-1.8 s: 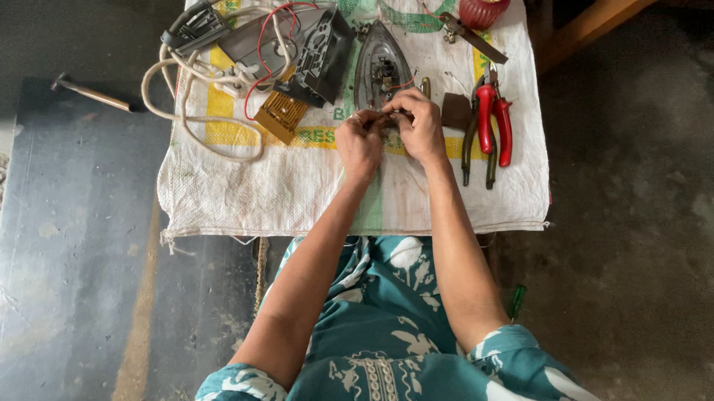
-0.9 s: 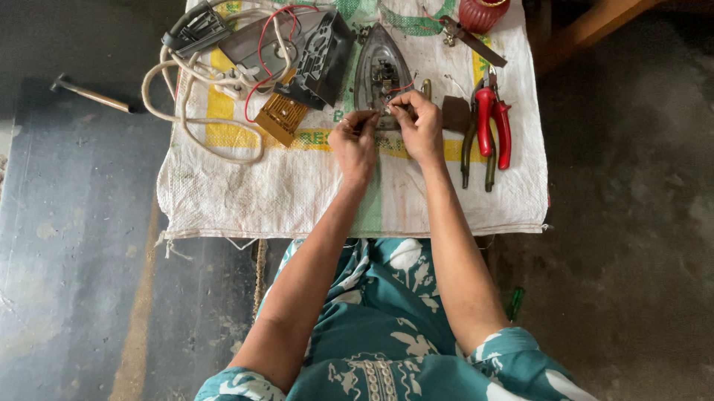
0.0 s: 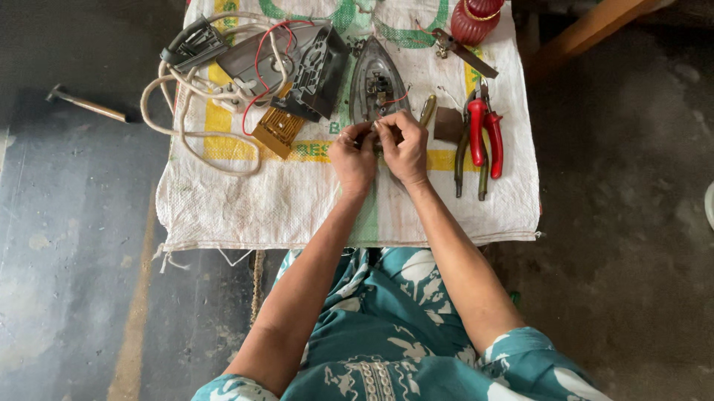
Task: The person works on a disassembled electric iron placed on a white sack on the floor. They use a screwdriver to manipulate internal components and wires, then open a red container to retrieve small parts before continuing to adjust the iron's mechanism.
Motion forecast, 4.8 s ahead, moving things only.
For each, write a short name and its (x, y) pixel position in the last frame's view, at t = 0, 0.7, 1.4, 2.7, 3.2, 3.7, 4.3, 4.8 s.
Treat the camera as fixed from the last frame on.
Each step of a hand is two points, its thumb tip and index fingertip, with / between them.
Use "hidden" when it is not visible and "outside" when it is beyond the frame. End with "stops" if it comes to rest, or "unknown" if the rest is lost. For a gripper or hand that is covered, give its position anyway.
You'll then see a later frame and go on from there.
left hand: (373, 131)/(369, 124) (382, 131)/(361, 116) (369, 123)/(367, 130) (354, 124)/(357, 122) (363, 121)/(360, 127) stops
right hand: (378, 121)/(382, 125) (430, 79)/(434, 78) (432, 82)/(429, 79) (370, 127)/(366, 118) (372, 128)/(368, 121) (420, 117)/(419, 100) (426, 121)/(423, 104) (419, 125)/(413, 99)

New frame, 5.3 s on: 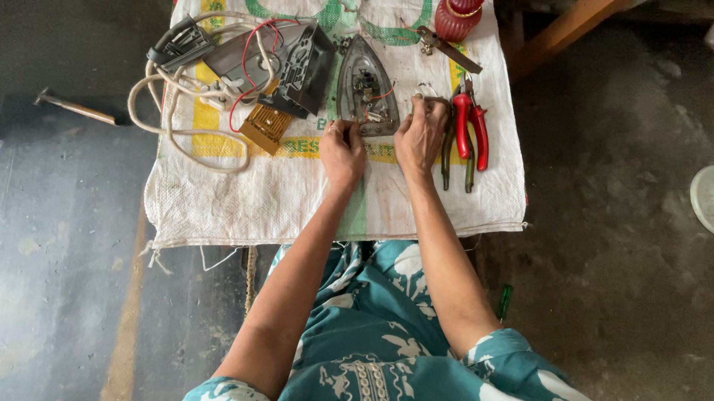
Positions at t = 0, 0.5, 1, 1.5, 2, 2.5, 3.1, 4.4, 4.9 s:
olive-handled screwdriver: (416, 108) (414, 113) (428, 104) (435, 119) (431, 129) (437, 124) (440, 124) (426, 63) (430, 73)
right hand: (409, 118)/(415, 97) (404, 116)/(426, 101) (420, 99)/(437, 86) (417, 103)/(436, 95) (416, 115)/(416, 117) (421, 108)/(423, 109) (425, 105)/(427, 108) (401, 46)/(402, 49) (406, 63)/(407, 61)

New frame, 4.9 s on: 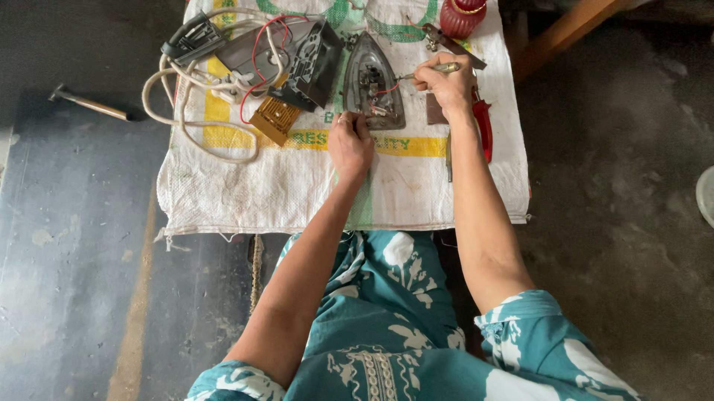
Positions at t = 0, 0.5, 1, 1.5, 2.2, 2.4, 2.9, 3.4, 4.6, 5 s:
olive-handled screwdriver: (435, 70) (445, 106) (458, 98) (443, 101) (444, 145) (433, 148) (426, 154) (399, 156) (411, 151) (404, 162)
left hand: (361, 111)/(360, 116) (361, 109)/(358, 111) (361, 109)/(359, 112) (359, 112)/(357, 116) (355, 99)/(352, 105) (354, 97)/(349, 106) (332, 113)/(329, 91) (344, 138)/(324, 101) stops
right hand: (411, 62)/(412, 60) (423, 96)/(424, 98) (436, 85)/(436, 87) (422, 91)/(423, 92) (427, 127)/(431, 127) (419, 134)/(424, 133) (411, 143)/(417, 142) (391, 149)/(398, 144) (407, 147)/(411, 141) (440, 123)/(434, 109)

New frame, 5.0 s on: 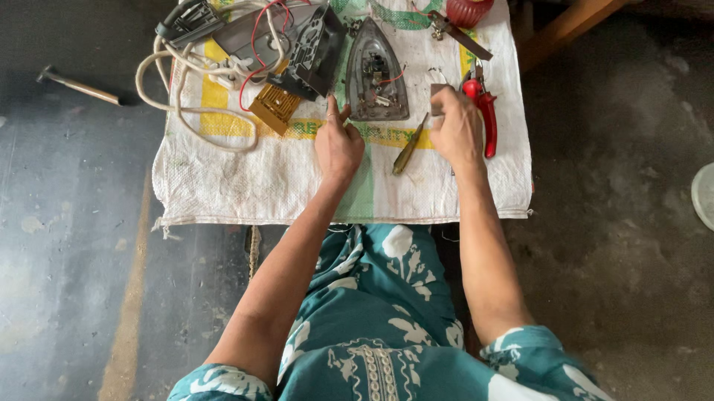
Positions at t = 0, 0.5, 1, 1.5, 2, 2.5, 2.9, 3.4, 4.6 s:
brown sandpaper piece: (438, 98) (433, 96) (435, 92) (392, 112) (404, 115) (391, 114) (380, 107) stops
left hand: (345, 129)/(326, 93) (347, 126)/(325, 86) (359, 124)/(331, 76) (365, 130)/(332, 95) (366, 135)/(361, 123) (358, 134)/(360, 118) (347, 129)/(362, 118) (345, 127)/(362, 117) (341, 133)/(357, 112)
right hand: (440, 115)/(435, 101) (433, 105)/(453, 82) (436, 91)/(461, 55) (390, 116)/(388, 102) (398, 119)/(401, 98) (388, 117)/(386, 101) (377, 110)/(376, 93) (374, 105)/(386, 98) (375, 106)/(383, 106)

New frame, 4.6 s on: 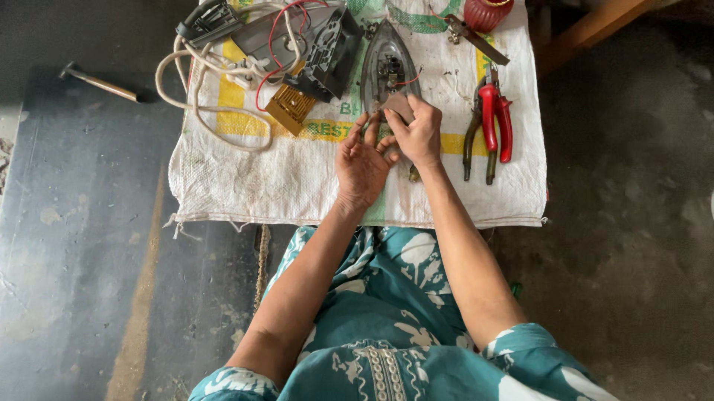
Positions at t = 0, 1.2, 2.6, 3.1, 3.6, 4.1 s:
brown sandpaper piece: (397, 107) (403, 121) (386, 122) (378, 122) (375, 123) (381, 123)
left hand: (352, 135)/(369, 114) (348, 147)/(364, 137) (347, 145)/(367, 136) (347, 148)/(366, 134) (346, 147)/(365, 129) (349, 148)/(366, 127)
right hand: (387, 108)/(396, 108) (393, 124)/(396, 124) (389, 123)/(379, 116) stops

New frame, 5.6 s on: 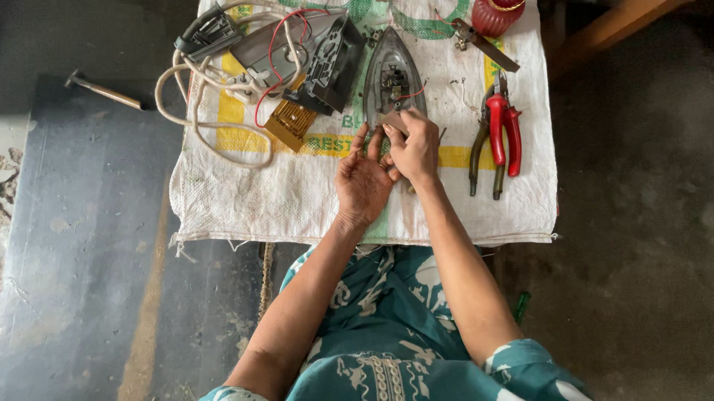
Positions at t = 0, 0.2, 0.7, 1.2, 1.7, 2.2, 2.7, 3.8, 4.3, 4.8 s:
brown sandpaper piece: (394, 121) (386, 121) (393, 123) (383, 122) (381, 121) (378, 119) (379, 119) (394, 120) (394, 119) (401, 122)
right hand: (388, 125)/(394, 121) (383, 123)/(386, 122) (390, 126)/(399, 126) (383, 127)/(389, 129) (379, 126)/(384, 126) (377, 124)/(380, 120) (377, 125)/(378, 119) (388, 122)/(396, 120) (388, 122)/(401, 125) (391, 126)/(396, 126)

